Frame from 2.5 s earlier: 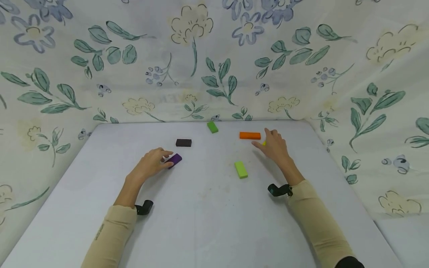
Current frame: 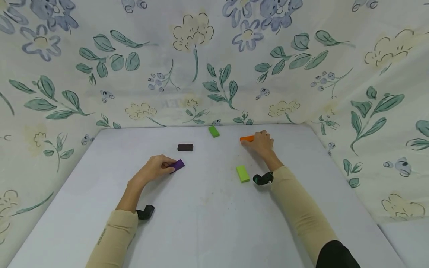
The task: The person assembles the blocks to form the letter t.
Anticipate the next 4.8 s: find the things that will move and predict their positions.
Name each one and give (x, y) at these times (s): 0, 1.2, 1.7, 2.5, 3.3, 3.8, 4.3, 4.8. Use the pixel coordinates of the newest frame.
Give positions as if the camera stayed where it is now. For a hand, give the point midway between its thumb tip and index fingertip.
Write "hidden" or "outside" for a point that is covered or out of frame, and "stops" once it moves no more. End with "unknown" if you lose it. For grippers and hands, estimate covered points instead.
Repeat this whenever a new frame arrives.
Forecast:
orange block: (249, 138) (248, 139) (248, 140) (248, 141) (244, 140) (240, 141) (233, 144) (228, 147)
right hand: (245, 141) (244, 139) (244, 141) (243, 141) (240, 140) (235, 141) (229, 144) (223, 148)

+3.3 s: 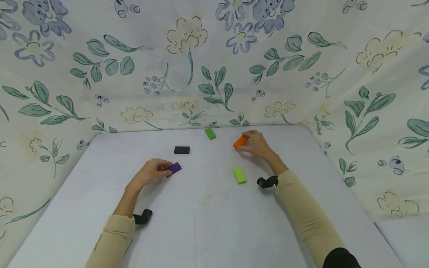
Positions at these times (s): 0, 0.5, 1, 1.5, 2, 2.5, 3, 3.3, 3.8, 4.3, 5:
orange block: (241, 141) (236, 142) (229, 146) (224, 149) (219, 153) (219, 155) (218, 158) stops
right hand: (236, 141) (232, 142) (225, 146) (220, 149) (214, 154) (213, 156) (213, 158) (212, 160) stops

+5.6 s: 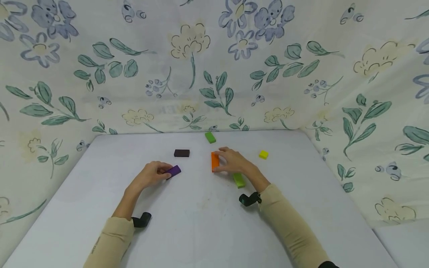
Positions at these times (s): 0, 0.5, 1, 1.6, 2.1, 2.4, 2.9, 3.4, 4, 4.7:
purple block: (173, 172) (173, 172) (173, 172) (173, 172) (173, 172) (173, 172) (174, 169) (176, 167) (180, 163) (187, 156)
left hand: (167, 172) (167, 171) (166, 172) (167, 173) (167, 173) (167, 172) (167, 170) (170, 167) (174, 163) (181, 156)

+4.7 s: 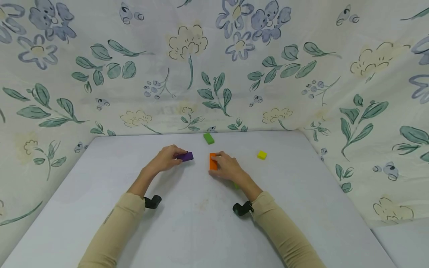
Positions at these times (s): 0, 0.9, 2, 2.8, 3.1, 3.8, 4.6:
purple block: (185, 157) (191, 153) (197, 150) (203, 149) (204, 149) stops
left hand: (179, 157) (186, 153) (192, 149) (199, 148) stops

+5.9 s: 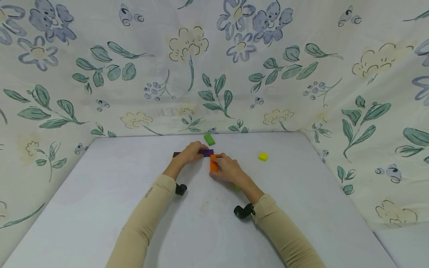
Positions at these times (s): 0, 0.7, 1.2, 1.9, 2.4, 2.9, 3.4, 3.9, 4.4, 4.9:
left hand: (201, 152) (201, 152) (200, 152) (201, 152) (207, 161) (208, 164) stops

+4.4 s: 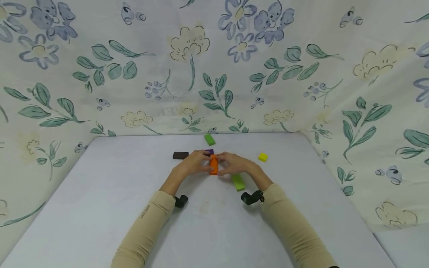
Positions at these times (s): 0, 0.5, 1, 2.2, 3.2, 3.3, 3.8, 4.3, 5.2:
darker green block: (210, 139) (210, 139) (210, 139) (209, 139) (209, 139) (209, 139) (209, 139) (209, 140) (219, 140)
right hand: (211, 166) (212, 162) (213, 148) (208, 142) (208, 142) (208, 142) (208, 142) (208, 142) (218, 141)

